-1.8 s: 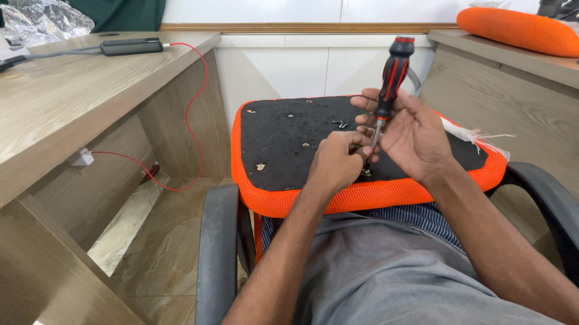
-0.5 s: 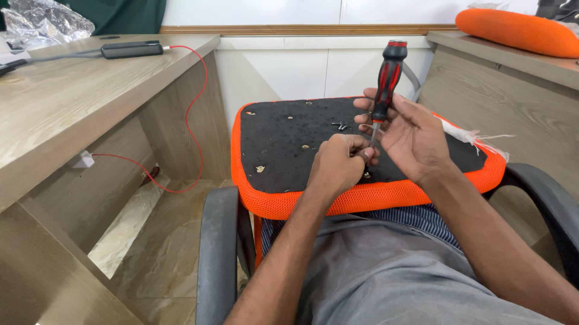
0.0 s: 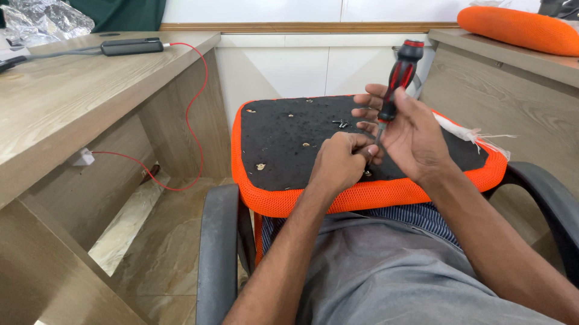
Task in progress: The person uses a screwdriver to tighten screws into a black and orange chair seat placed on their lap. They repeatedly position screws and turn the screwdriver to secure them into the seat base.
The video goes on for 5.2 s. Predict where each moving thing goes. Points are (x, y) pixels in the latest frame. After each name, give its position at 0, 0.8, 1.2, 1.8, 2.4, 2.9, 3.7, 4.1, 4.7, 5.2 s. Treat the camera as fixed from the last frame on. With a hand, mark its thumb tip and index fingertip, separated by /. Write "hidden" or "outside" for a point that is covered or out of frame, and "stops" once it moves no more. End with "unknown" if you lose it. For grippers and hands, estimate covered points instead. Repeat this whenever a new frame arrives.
red and black screwdriver: (394, 99) (400, 96) (387, 96) (388, 96) (390, 97) (386, 96) (388, 96) (441, 79) (405, 130) (395, 142)
left hand: (375, 147)/(378, 150) (379, 152)/(372, 153) (376, 152)/(372, 152) (376, 151)/(372, 153) (373, 150)/(374, 155) (369, 152)/(372, 155) (368, 153)/(371, 155) (360, 143)/(358, 138) (324, 152)/(305, 141) (354, 141)/(352, 127)
right hand: (403, 92)/(374, 91) (393, 97)/(381, 89) (399, 92)/(377, 92) (390, 100)/(372, 91) (402, 93)/(380, 82) (389, 93)/(376, 86) (387, 92)/(376, 89) (447, 67)/(434, 63) (394, 139)/(397, 128) (380, 151)/(392, 145)

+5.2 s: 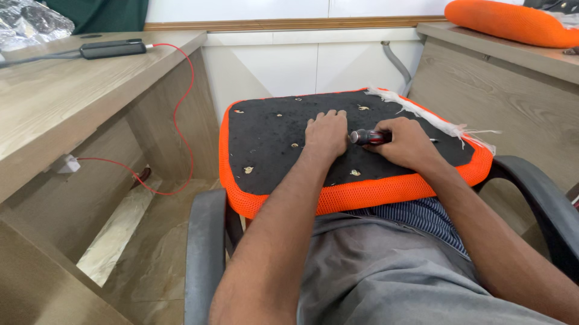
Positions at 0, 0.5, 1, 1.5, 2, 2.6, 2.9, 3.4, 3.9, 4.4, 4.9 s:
red and black screwdriver: (382, 137) (417, 109) (488, 104) (437, 116) (431, 117) (464, 120) (455, 124) (439, 112) (431, 115) (425, 121) (415, 120)
black and orange chair seat: (344, 144) (344, 144) (344, 144) (344, 144) (342, 141) (339, 141) (340, 140) (338, 135) (339, 135) (332, 132) (338, 126)
left hand: (341, 138)/(339, 124) (335, 130)/(340, 126) (319, 126)/(318, 119) (289, 133)/(287, 129) (268, 137)/(259, 138) (238, 133)/(231, 128) (236, 135)/(230, 140) (240, 144)/(227, 146) (243, 147)/(234, 150) (246, 152)/(241, 152) (319, 159)/(312, 168)
right hand: (368, 147)/(379, 140) (401, 104)/(403, 105) (464, 84)/(466, 89) (413, 108)/(414, 112) (410, 115)/(413, 116) (442, 119)/(452, 121) (437, 134)/(450, 126) (424, 122)/(435, 111) (428, 122)/(428, 112) (412, 121)/(424, 113) (398, 126)/(409, 115)

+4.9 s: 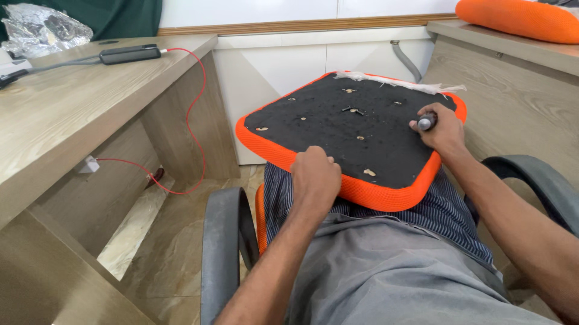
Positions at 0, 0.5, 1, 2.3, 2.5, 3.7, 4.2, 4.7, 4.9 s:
red and black screwdriver: (429, 120) (419, 130) (420, 130) (431, 121) (430, 121) (437, 121) (450, 116) (432, 109) (437, 115)
black and orange chair seat: (352, 125) (354, 126) (355, 125) (358, 128) (356, 127) (362, 143) (361, 141) (356, 138) (356, 139)
left hand: (333, 158)/(326, 167) (310, 132)/(310, 148) (231, 133)/(228, 132) (275, 130)/(254, 153) (268, 131)/(253, 149) (268, 163)/(251, 171) (276, 155)/(267, 174) (278, 157)/(256, 182) (276, 157)/(257, 181)
right hand: (412, 127)/(423, 115) (402, 132)/(411, 122) (405, 132)/(413, 121) (416, 126)/(419, 115) (415, 125)/(416, 115) (433, 129)/(432, 120) (439, 128)/(442, 126) (425, 120)/(427, 115) (426, 124)/(436, 119)

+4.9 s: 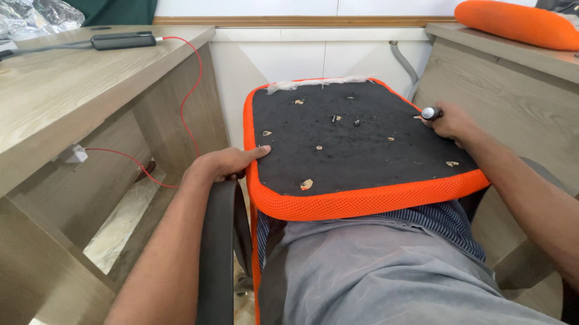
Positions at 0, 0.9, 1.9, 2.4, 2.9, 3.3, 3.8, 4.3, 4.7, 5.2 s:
red and black screwdriver: (433, 113) (358, 136) (350, 146) (352, 148) (352, 148) (352, 148) (352, 148) (351, 148) (351, 149) (367, 129)
left hand: (270, 150)/(249, 174) (296, 149)/(299, 147) (308, 170)/(309, 161) (294, 174)/(305, 160) (302, 174)/(308, 168) (307, 181)/(306, 170) (310, 180)/(308, 166) (307, 180)/(305, 161) stops
right hand: (422, 121)/(432, 116) (345, 146)/(342, 137) (340, 157)/(336, 144) (338, 160)/(336, 145) (339, 161)/(336, 147) (340, 161)/(336, 147) (339, 161)/(336, 147) (340, 161)/(335, 147) (339, 161)/(336, 147) (350, 136)/(342, 116)

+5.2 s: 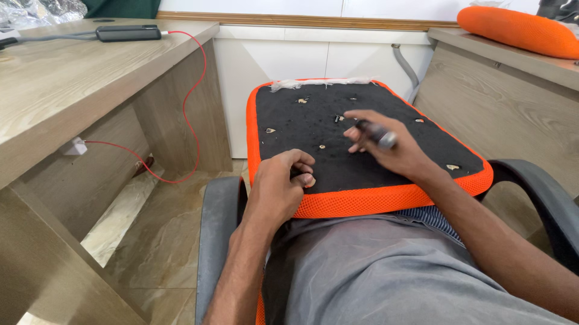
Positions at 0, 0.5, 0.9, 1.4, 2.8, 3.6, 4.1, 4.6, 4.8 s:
red and black screwdriver: (371, 130) (400, 93) (405, 105) (481, 115) (479, 113) (473, 118) (465, 113) (464, 107) (465, 105)
black and orange chair seat: (354, 136) (354, 136) (354, 135) (353, 133) (364, 127) (366, 127) (361, 131) (354, 132) (354, 132)
left hand: (308, 176)/(311, 163) (304, 170)/(300, 148) (323, 198)/(281, 159) (323, 191)/(270, 161) (395, 186)/(345, 169) (280, 114)/(269, 126) (281, 136)/(267, 142) (269, 147)/(260, 148) (285, 135)/(271, 122)
right hand: (354, 137)/(347, 117) (388, 78)/(373, 107) (388, 95)/(381, 119) (476, 102)/(466, 115) (472, 101)/(462, 115) (467, 107)/(455, 122) (458, 102)/(451, 118) (458, 95)/(450, 113) (455, 94)/(450, 112)

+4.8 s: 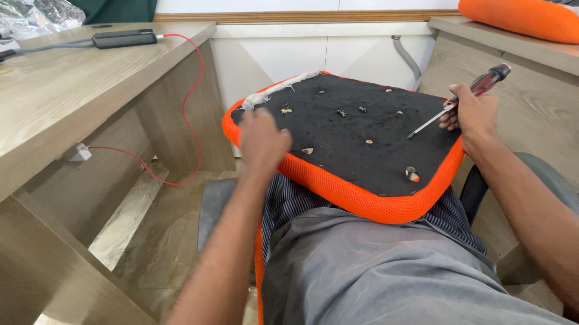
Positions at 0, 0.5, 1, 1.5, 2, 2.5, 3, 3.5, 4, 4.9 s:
red and black screwdriver: (464, 97) (459, 75) (440, 86) (436, 90) (442, 89) (450, 91) (453, 91) (428, 90) (429, 93) (458, 94)
left hand: (282, 134)/(267, 121) (429, 165)/(417, 141) (419, 193)/(403, 156) (422, 188)/(404, 163) (426, 150)/(415, 150) (425, 153)/(420, 148) (418, 158)/(418, 158) (426, 150)/(414, 144) (421, 152)/(419, 147) (429, 157)/(423, 152)
right hand: (454, 86)/(449, 104) (435, 71)/(440, 89) (417, 86)/(430, 104) (416, 89)/(429, 109) (415, 93)/(425, 106) (441, 119)/(423, 110) (437, 132)/(430, 123) (427, 118)/(416, 113) (439, 96)/(422, 90) (462, 104)/(448, 90)

